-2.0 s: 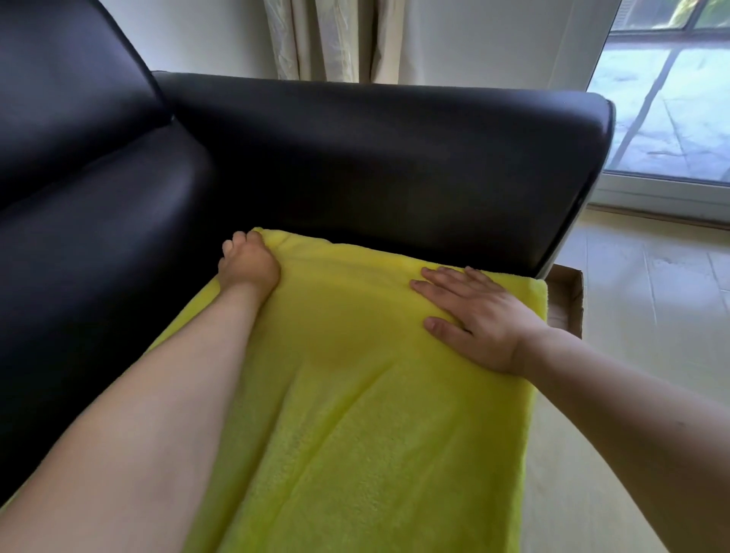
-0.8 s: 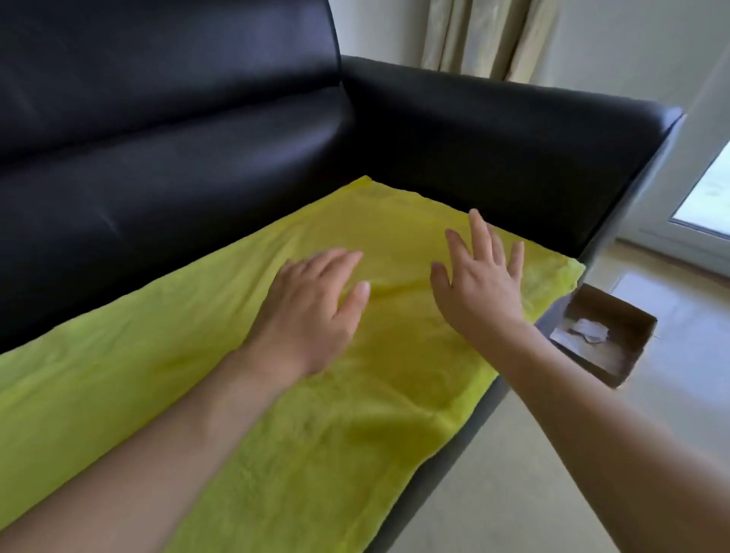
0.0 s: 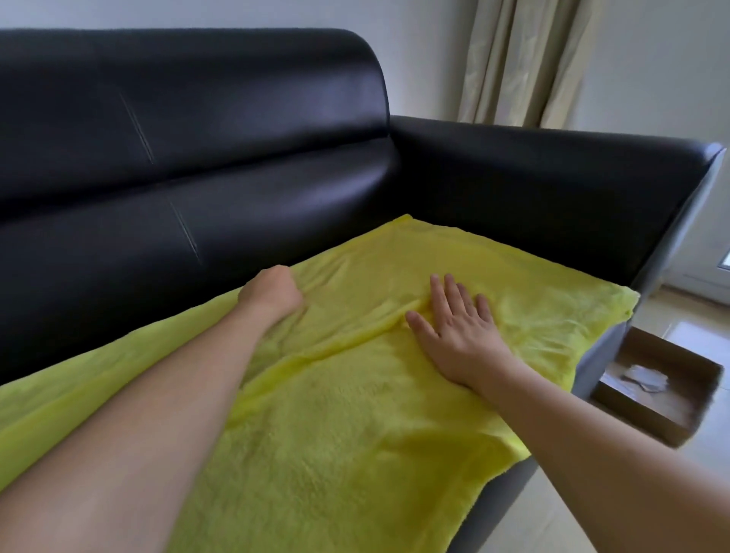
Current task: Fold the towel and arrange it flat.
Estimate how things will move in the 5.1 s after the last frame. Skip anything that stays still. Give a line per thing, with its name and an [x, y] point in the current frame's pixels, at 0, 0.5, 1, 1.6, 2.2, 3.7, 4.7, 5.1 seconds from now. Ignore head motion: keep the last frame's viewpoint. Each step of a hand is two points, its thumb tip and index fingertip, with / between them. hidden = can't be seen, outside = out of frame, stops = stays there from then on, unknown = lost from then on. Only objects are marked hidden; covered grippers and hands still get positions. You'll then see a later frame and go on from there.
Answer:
yellow towel: [302, 399] [318, 377] [343, 356] [342, 344] [321, 347] [282, 404] [308, 371] [307, 370]
left hand: [284, 293]/[288, 296] [318, 255]/[308, 262] [303, 248]/[305, 245] [360, 265]/[354, 253] [337, 281]/[331, 263] [253, 277]/[247, 284] [292, 265]/[295, 270] [318, 258]/[317, 255]
right hand: [410, 315]/[434, 273] [399, 323]/[428, 289] [389, 286]/[396, 262] [379, 246]/[382, 234] [386, 247]/[394, 233] [300, 340]/[327, 300] [339, 303]/[359, 273] [341, 303]/[361, 275]

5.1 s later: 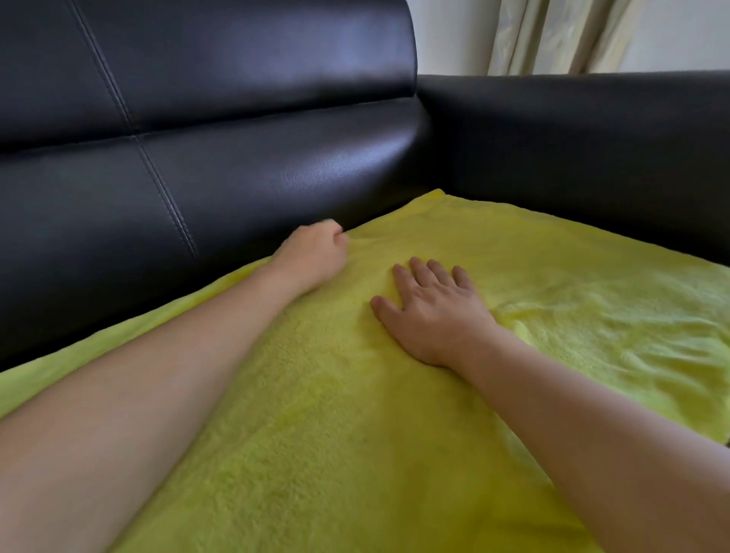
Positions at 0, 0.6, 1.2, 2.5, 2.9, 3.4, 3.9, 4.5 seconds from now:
yellow towel: [331, 382] [275, 479] outside outside outside outside outside [263, 466]
left hand: [339, 238]/[336, 235] [308, 326]/[298, 302] outside [178, 417]/[162, 391] [153, 406]/[159, 379] [68, 371]/[66, 346] [176, 339]/[186, 335] [272, 286]/[275, 279]
right hand: [377, 294]/[397, 257] [474, 277]/[486, 243] [636, 425]/[655, 437] [584, 459]/[584, 520] outside outside [431, 444]/[463, 395] [405, 379]/[473, 309]

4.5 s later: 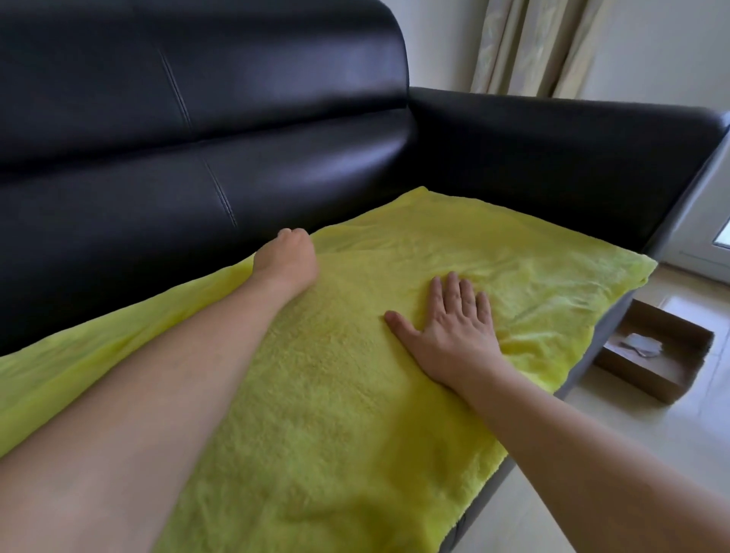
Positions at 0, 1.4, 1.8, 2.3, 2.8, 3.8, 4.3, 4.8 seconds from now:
yellow towel: [297, 371] [307, 347] [311, 338] [315, 338] [313, 334] [222, 403] [240, 390] [139, 506]
left hand: [299, 255]/[300, 251] [293, 238]/[291, 247] [294, 237]/[297, 230] [329, 231]/[328, 235] [332, 237]/[356, 235] [133, 283]/[145, 277] [193, 270]/[201, 267] [284, 501]/[275, 491]
right hand: [391, 310]/[438, 271] [327, 284]/[337, 257] [329, 285]/[340, 255] [343, 282]/[359, 253] [342, 283]/[359, 254] [236, 338]/[264, 294] [240, 340]/[267, 296] [357, 311]/[372, 277]

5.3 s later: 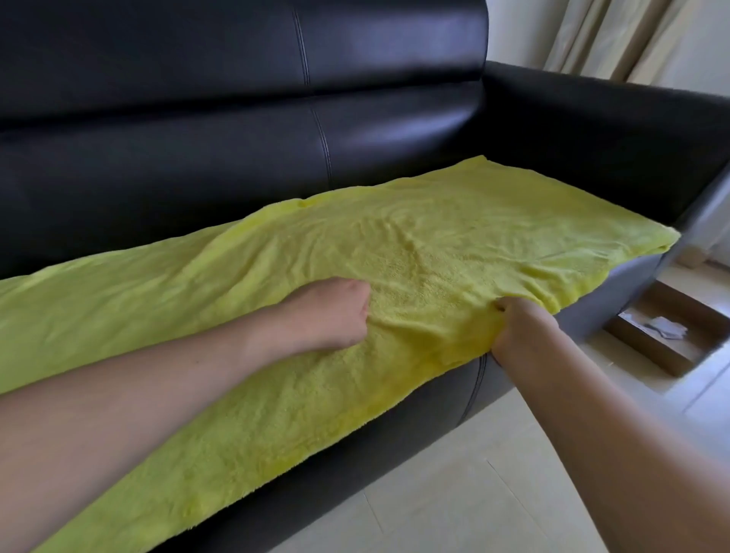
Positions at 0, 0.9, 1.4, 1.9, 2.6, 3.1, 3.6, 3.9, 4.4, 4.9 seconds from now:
yellow towel: [285, 314] [275, 321] [284, 326] [276, 318] [293, 309] [305, 290] [309, 286] [312, 285] [317, 282] [318, 279]
left hand: [354, 306]/[358, 314] [385, 387]/[350, 385] [184, 239]/[184, 249] [179, 235]/[186, 240] [254, 207]/[268, 208] [261, 208]/[268, 211] [279, 204]/[289, 206] [285, 200]/[294, 207] [313, 213]/[313, 221] [311, 208]/[327, 204]
right hand: [489, 299]/[502, 316] [509, 289]/[558, 274] [272, 256]/[277, 230] [265, 266]/[274, 239] [268, 265]/[274, 243] [321, 189]/[311, 196] [328, 196]/[324, 197] [340, 181]/[345, 173] [358, 200]/[358, 194] [379, 191]/[382, 192]

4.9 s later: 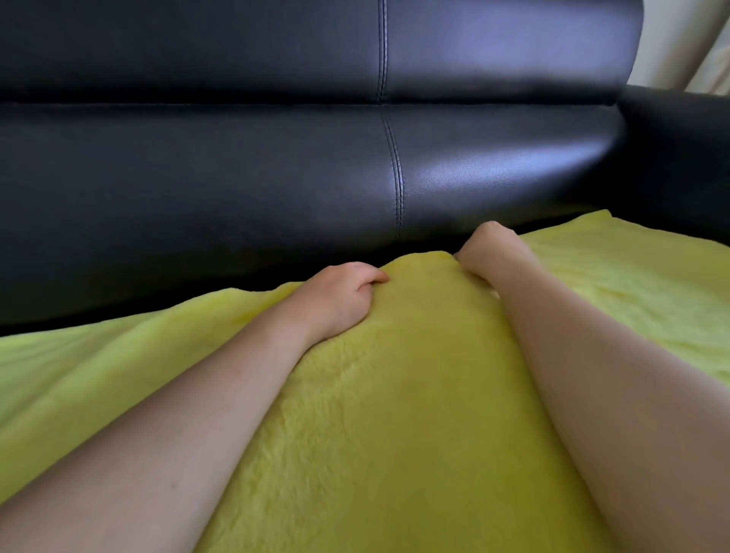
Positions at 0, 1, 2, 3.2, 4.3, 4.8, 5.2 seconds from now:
yellow towel: [365, 399] [325, 431] [227, 495] outside outside [273, 534] [316, 508]
left hand: [366, 277]/[391, 271] [243, 284]/[274, 281] [118, 304]/[138, 321] [45, 375]/[42, 341] [154, 354]/[172, 323] [250, 329]/[256, 306] [306, 304]/[298, 285]
right hand: [471, 255]/[475, 256] [437, 255]/[437, 249] [234, 326]/[251, 293] [101, 381]/[137, 333] [272, 399]/[307, 330] [409, 332]/[423, 293] [424, 339]/[433, 299]

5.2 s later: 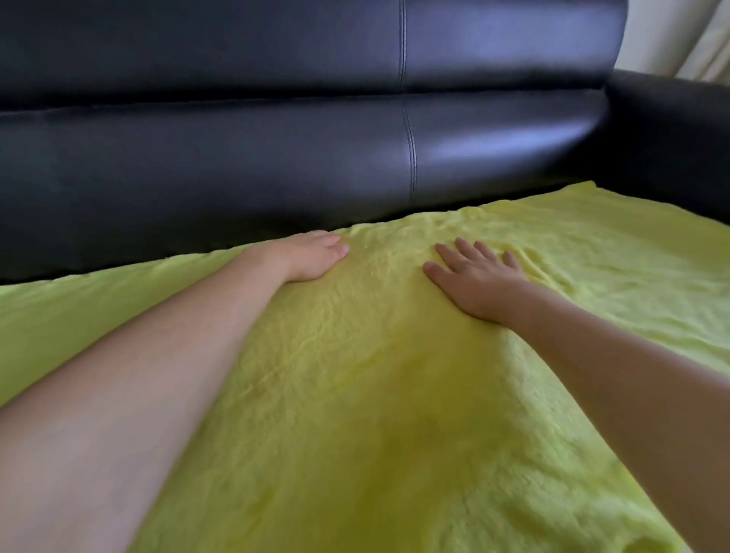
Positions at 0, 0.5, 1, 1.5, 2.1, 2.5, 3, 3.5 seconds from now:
yellow towel: [354, 376] [378, 371] [381, 385] [391, 380] [411, 365] [462, 344] [480, 337] [479, 337]
left hand: [346, 243]/[337, 234] [531, 344]/[489, 286] outside/[648, 526] outside [525, 339]/[504, 287] [557, 250]/[526, 227] [554, 246]/[524, 224] [553, 246]/[524, 224]
right hand: [428, 262]/[436, 241] [536, 263]/[543, 248] [549, 274]/[554, 254] [549, 272]/[554, 253] [631, 258]/[640, 245] [650, 251]/[668, 235] stops

